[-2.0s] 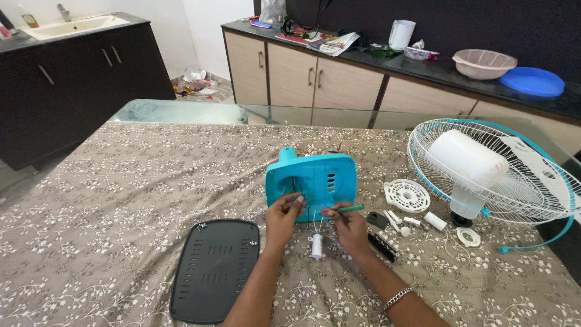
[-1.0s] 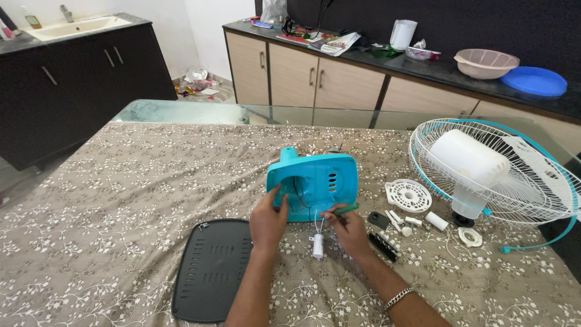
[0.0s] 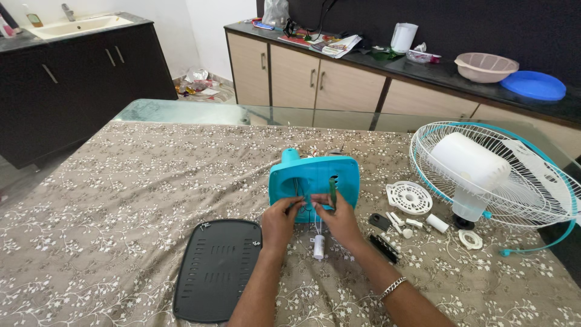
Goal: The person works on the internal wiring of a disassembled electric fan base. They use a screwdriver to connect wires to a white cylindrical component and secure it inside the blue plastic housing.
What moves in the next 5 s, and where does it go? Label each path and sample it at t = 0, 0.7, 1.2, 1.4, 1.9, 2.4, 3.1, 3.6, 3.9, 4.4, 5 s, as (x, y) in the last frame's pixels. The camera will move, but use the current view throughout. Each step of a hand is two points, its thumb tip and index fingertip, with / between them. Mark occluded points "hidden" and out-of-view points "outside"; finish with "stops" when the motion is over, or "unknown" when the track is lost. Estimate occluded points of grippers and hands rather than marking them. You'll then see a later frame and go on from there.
green-handled screwdriver: (333, 193) (331, 186) (320, 197) (320, 197) (340, 194) (334, 198) (335, 196) (336, 196) (340, 196) (336, 196) (334, 197)
right hand: (315, 203)/(316, 195) (313, 199)/(315, 192) (310, 205)/(314, 201) (312, 203)/(316, 198) (326, 195)/(324, 190) (321, 198)/(317, 197) (321, 196)/(319, 194) (324, 195)/(321, 194) (328, 194)/(325, 192) (322, 195)/(320, 194) (321, 196)/(319, 196)

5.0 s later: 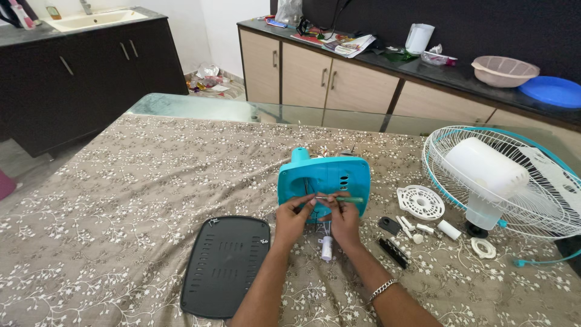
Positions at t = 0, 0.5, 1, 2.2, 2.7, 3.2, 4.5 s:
left hand: (314, 202)/(313, 195) (313, 201)/(313, 194) (307, 196)/(306, 192) (308, 203)/(306, 201) (301, 196)/(306, 199) (308, 205)/(306, 206) (306, 203)/(308, 209)
right hand: (332, 198)/(329, 197) (331, 199)/(330, 196) (341, 203)/(341, 199) (314, 202)/(315, 199) (319, 203)/(317, 198) (316, 208)/(315, 201) (318, 208)/(314, 200)

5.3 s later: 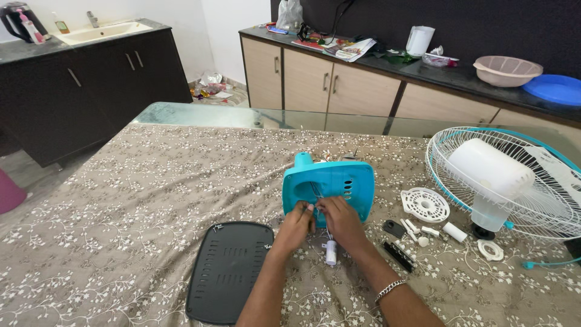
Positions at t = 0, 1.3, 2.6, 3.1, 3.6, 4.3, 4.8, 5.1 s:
right hand: (324, 209)/(319, 203) (318, 203)/(318, 202) (322, 210)/(318, 202) (315, 202)/(313, 204) (323, 209)/(319, 201) (321, 206)/(318, 201) (315, 203)/(314, 204) (321, 206)/(318, 200)

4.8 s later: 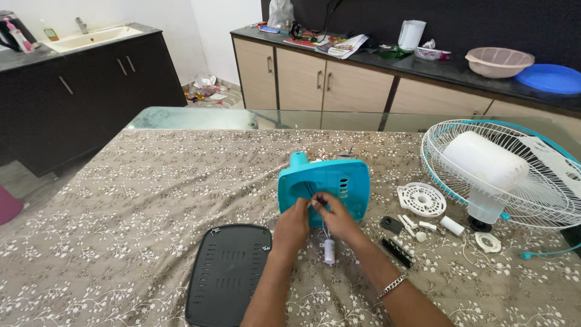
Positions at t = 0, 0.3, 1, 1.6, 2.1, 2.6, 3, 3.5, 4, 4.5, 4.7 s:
left hand: (308, 205)/(307, 205) (299, 197)/(305, 209) (302, 203)/(301, 203) (307, 204)/(306, 204) (299, 198)/(306, 208) (310, 204)/(305, 202) (299, 199)/(307, 212) (306, 206)/(305, 207) (302, 200)/(309, 210) (305, 203)/(302, 201) (301, 199)/(295, 196)

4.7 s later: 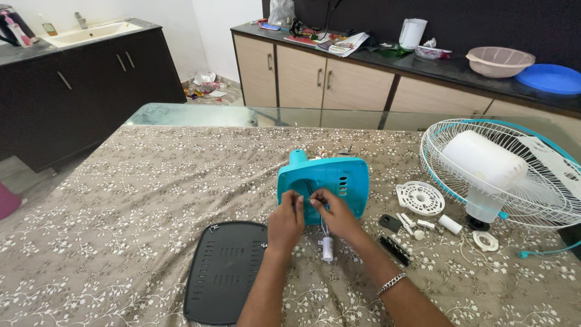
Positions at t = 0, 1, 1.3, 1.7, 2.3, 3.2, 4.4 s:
white cylindrical capacitor: (327, 249) (320, 235) (316, 223) stops
left hand: (301, 198)/(295, 195) (313, 210)/(316, 213) (314, 198)/(314, 192) (314, 202)/(313, 198) (313, 203)/(310, 200) (305, 199)/(312, 191) (307, 198)/(312, 192)
right hand: (313, 202)/(312, 200) (327, 191)/(326, 190) (324, 193)/(324, 191) (323, 195)/(321, 191) (321, 197)/(318, 194) (317, 198)/(312, 199) (320, 198)/(315, 199)

